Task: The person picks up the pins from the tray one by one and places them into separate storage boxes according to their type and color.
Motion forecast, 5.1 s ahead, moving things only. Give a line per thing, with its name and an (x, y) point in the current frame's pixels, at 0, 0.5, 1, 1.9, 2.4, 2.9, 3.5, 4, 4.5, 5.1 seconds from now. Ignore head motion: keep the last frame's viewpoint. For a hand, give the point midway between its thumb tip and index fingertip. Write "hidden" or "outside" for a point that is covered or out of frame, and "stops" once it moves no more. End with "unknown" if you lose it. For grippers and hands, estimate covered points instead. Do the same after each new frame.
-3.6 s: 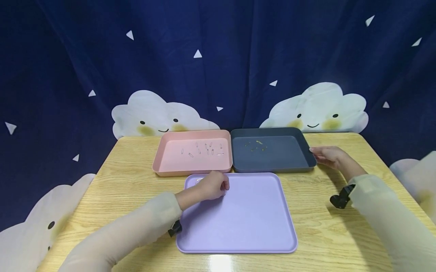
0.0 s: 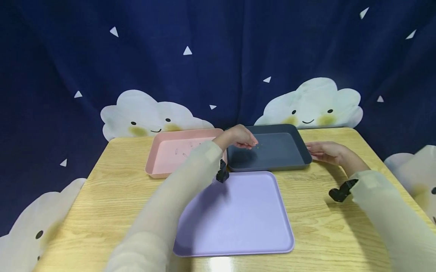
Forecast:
small gold safety pin: (255, 147) hidden hidden (241, 145) stops
small gold safety pin: hidden hidden hidden hidden (193, 182) hidden hidden (205, 200) (222, 193) (240, 165)
left hand: (258, 146) (248, 143) (244, 142) (206, 181) (192, 201) (190, 202) (189, 202) (211, 203) (231, 194) (249, 164)

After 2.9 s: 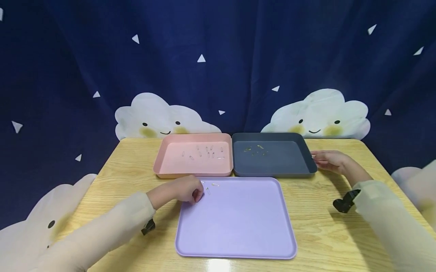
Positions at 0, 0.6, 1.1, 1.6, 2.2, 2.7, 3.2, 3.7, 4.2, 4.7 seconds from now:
small gold safety pin: hidden hidden (211, 202) (227, 195) (246, 169) (246, 156) hidden hidden hidden (249, 153)
left hand: (196, 203) (195, 203) (217, 205) (237, 197) (255, 168) (253, 155) (252, 151) (255, 148) (250, 166) (221, 191)

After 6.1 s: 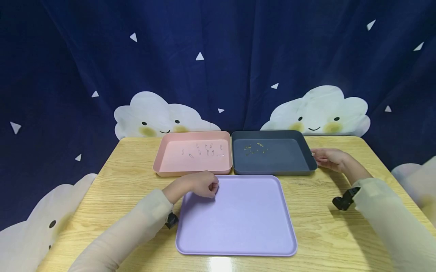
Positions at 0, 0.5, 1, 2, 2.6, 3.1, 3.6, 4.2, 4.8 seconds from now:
gold safety pin: hidden (222, 204) (232, 201) (242, 176) (252, 154) (263, 157) stops
left hand: (214, 195) (226, 201) (237, 198) (250, 173) (257, 154) (268, 152) (265, 153) (230, 177) (220, 188)

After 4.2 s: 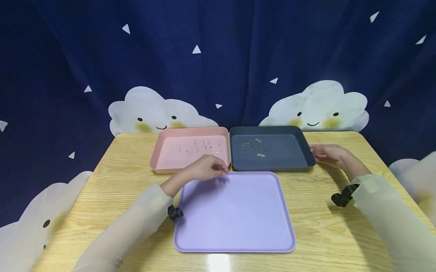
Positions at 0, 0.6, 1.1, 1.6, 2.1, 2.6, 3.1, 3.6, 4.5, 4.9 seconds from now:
gold safety pin: hidden hidden hidden hidden hidden (236, 206) (241, 190) (247, 165) hidden hidden
left hand: (228, 174) (218, 186) (222, 195) (230, 208) (238, 208) (243, 202) (248, 186) (253, 163) (254, 149) (256, 154)

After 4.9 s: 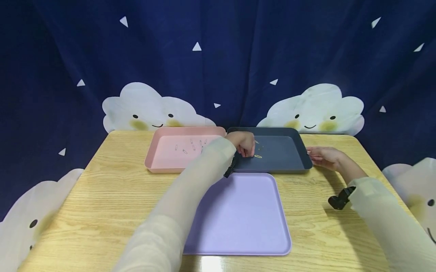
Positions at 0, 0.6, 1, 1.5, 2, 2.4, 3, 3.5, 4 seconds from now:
gold safety pin: hidden hidden hidden hidden hidden hidden hidden (212, 212) (221, 196)
left hand: (253, 155) (253, 156) (228, 171) (198, 184) (198, 192) (200, 199) (209, 204) (218, 207) (224, 194)

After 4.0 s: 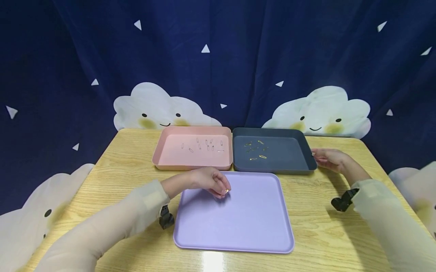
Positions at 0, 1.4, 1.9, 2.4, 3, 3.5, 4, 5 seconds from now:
gold safety pin: (226, 192) (252, 142) (258, 140) (255, 148) stops
left hand: (229, 192) (254, 144) (260, 140) (260, 136) (243, 147) (214, 166) (204, 179) (209, 199)

